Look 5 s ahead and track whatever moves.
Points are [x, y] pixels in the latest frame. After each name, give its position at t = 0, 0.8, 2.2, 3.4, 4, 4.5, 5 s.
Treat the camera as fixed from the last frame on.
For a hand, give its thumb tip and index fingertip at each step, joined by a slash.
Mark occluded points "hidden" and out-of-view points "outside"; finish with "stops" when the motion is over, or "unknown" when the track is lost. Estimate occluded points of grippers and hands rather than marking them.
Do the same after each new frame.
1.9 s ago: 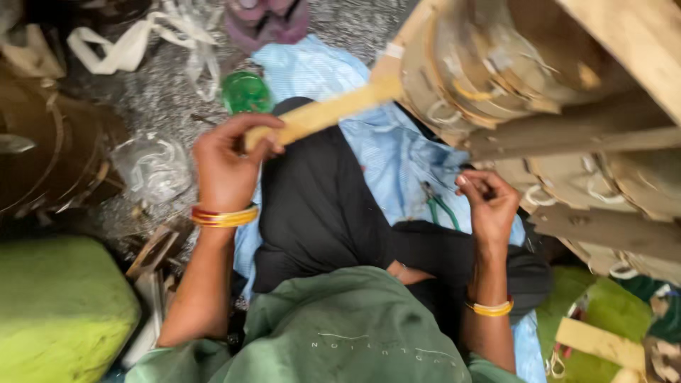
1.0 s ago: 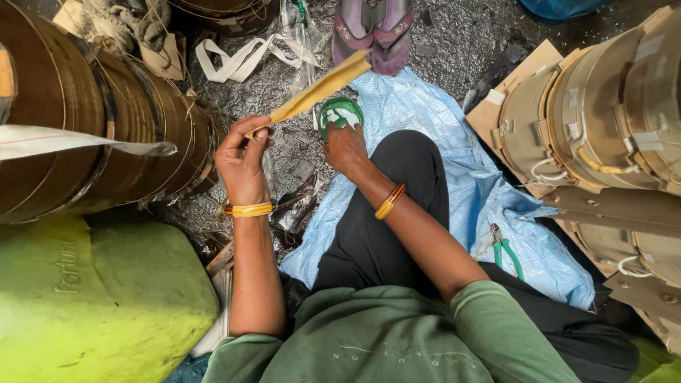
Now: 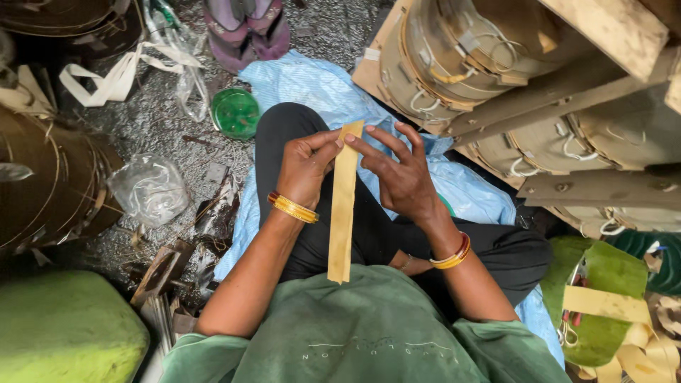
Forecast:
folded tan paper strip: [343, 202] [444, 145] [490, 129] [501, 144] [484, 107] [451, 69] [456, 90]
left hand: [342, 143]/[350, 134] [440, 119]/[442, 99] [493, 82]/[492, 75] [508, 105]/[506, 102] [472, 108]/[471, 97] [452, 88]/[443, 83] [454, 100]/[447, 91]
right hand: [384, 159]/[366, 157] [456, 130]/[451, 129] [482, 105]/[475, 100] [489, 124]/[486, 117] [489, 94]/[479, 101] [466, 91]/[470, 79] [467, 86]/[468, 69]

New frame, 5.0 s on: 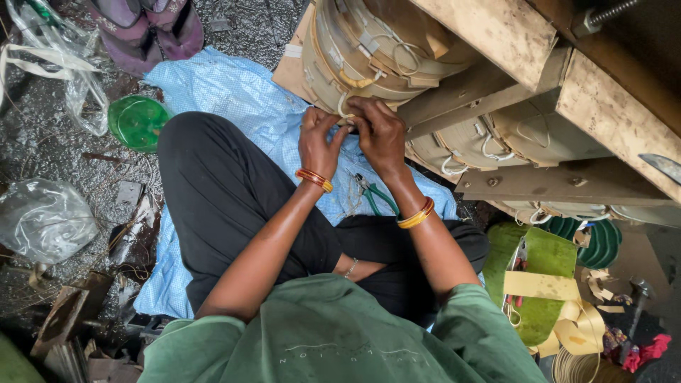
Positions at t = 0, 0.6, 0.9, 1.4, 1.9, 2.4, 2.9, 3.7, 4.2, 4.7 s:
folded tan paper strip: [347, 119] [342, 147] [350, 88] [371, 100] [348, 95] [345, 99] [327, 119] [336, 143] [324, 129] [341, 91]
left hand: [349, 128]/[341, 118] [339, 114]/[347, 132] [344, 110]/[345, 107] [338, 109]/[338, 107] [302, 140]/[303, 121] [329, 112]/[334, 105] [320, 130]/[321, 132] [338, 137]/[338, 132] [327, 113]/[331, 120] [336, 95]/[334, 95]
right hand: [356, 116]/[352, 100] [361, 121]/[356, 110] [358, 110]/[364, 107] [342, 120]/[347, 108] [337, 118]/[334, 118] [338, 120]/[335, 120] [340, 119]/[339, 119] [340, 111]/[341, 109] [350, 119]/[345, 103] [349, 100]/[359, 95]

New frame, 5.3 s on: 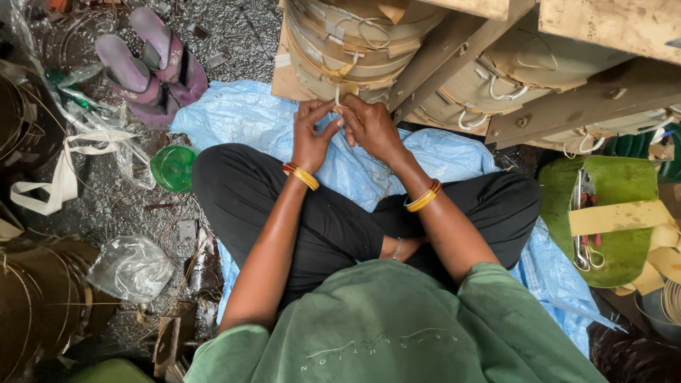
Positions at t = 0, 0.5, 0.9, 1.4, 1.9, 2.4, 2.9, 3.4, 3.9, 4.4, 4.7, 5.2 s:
folded tan paper strip: [339, 110] [336, 121] [358, 79] [352, 94] [328, 107] [351, 94] [341, 95] [328, 102] [322, 100] [308, 97] [317, 101] [315, 114]
left hand: [342, 123]/[336, 106] [334, 100]/[340, 109] [346, 94]/[347, 93] [333, 99]/[339, 88] [324, 99]/[315, 100] [344, 97]/[346, 94] [340, 99]/[337, 90] [329, 98]/[330, 90] [325, 86]/[324, 81] [310, 87]/[309, 86] [317, 98]/[317, 99] [320, 100]/[319, 108]
right hand: [342, 110]/[342, 113] [352, 116]/[350, 100] [357, 100]/[362, 97] [340, 108]/[339, 103] [334, 118]/[341, 115] [349, 105]/[351, 109] [344, 119]/[350, 92] [326, 119]/[332, 97] [174, 192]/[160, 174] [161, 193]/[149, 183] [133, 200]/[103, 179] [312, 122]/[315, 109]

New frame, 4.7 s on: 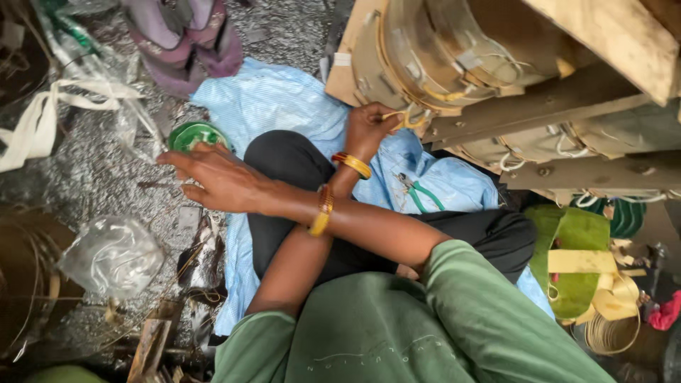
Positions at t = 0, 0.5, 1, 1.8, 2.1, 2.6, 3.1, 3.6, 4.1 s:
folded tan paper strip: [400, 117] [404, 132] [414, 124] [431, 117] [425, 117] [431, 129] [434, 122] [439, 120] [432, 108]
left hand: [403, 115]/[399, 115] [405, 117]/[400, 125] [403, 118]/[413, 118] [417, 118]/[415, 113] [417, 120]/[416, 106] [427, 130]/[420, 131] [413, 112]/[422, 120] [428, 120]/[428, 115] [416, 109]/[418, 106]
right hand: [187, 187]/[156, 155] [407, 141]/[423, 130] [423, 124]/[431, 116] [428, 150]/[436, 140] [425, 147]/[435, 118] [442, 144]/[443, 124] [443, 130]/[446, 124] [455, 122]/[454, 117] [432, 127]/[441, 107]

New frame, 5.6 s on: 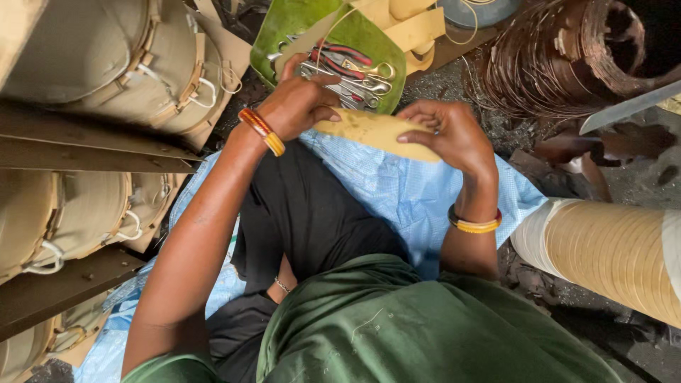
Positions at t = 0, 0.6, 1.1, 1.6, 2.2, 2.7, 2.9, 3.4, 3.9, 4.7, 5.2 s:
stained tan paper strip: [385, 134] [436, 73] [359, 95] [323, 112] [289, 180] [298, 186] [293, 188] [309, 171] outside outside outside
long tan paper tape: [311, 45] [320, 29] [324, 55] [317, 75] [328, 111] stops
left hand: [338, 120]/[337, 114] [314, 68]/[321, 79] [326, 117]/[328, 124] [311, 130]/[317, 122] [254, 197]/[257, 187] [265, 213]/[269, 200] [261, 221]/[267, 205] [282, 200]/[284, 194] outside outside outside
right hand: [400, 139]/[402, 120] [475, 65]/[462, 70] [399, 77]/[393, 73] [361, 90]/[356, 88] [320, 159]/[312, 153] [332, 162]/[326, 159] [329, 155]/[322, 161] [333, 142]/[329, 137] [150, 324]/[119, 325] outside outside

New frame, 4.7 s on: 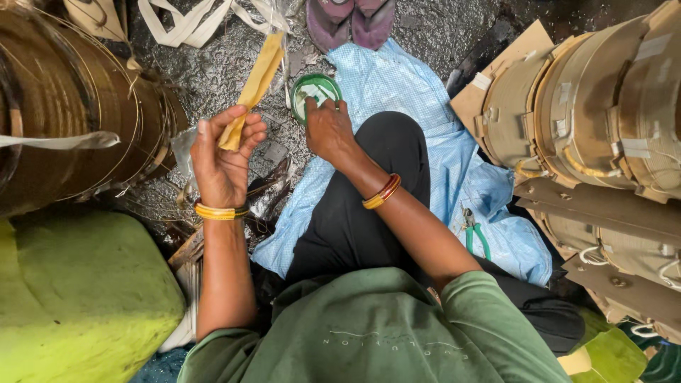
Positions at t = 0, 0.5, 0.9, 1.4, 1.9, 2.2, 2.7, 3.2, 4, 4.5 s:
stained tan paper strip: [252, 90] [338, 148] [484, 298] [528, 330] [567, 339] [608, 351] [610, 318] [633, 332] [642, 322] [645, 335]
left hand: [204, 122]/[239, 110] [307, 179]/[319, 166] [484, 272]/[489, 241] [530, 321]/[544, 301] [579, 331]/[602, 312] [656, 331]/outside [679, 332]/outside outside [677, 329]/outside outside
right hand: [312, 130]/[312, 104] [361, 158]/[371, 126] [517, 319]/[543, 333] [541, 331]/[547, 339] [577, 320]/[578, 314] [631, 338]/[631, 332] [629, 308]/[631, 298] [642, 307]/[648, 296] [630, 306]/[624, 293] [636, 312]/[617, 306]

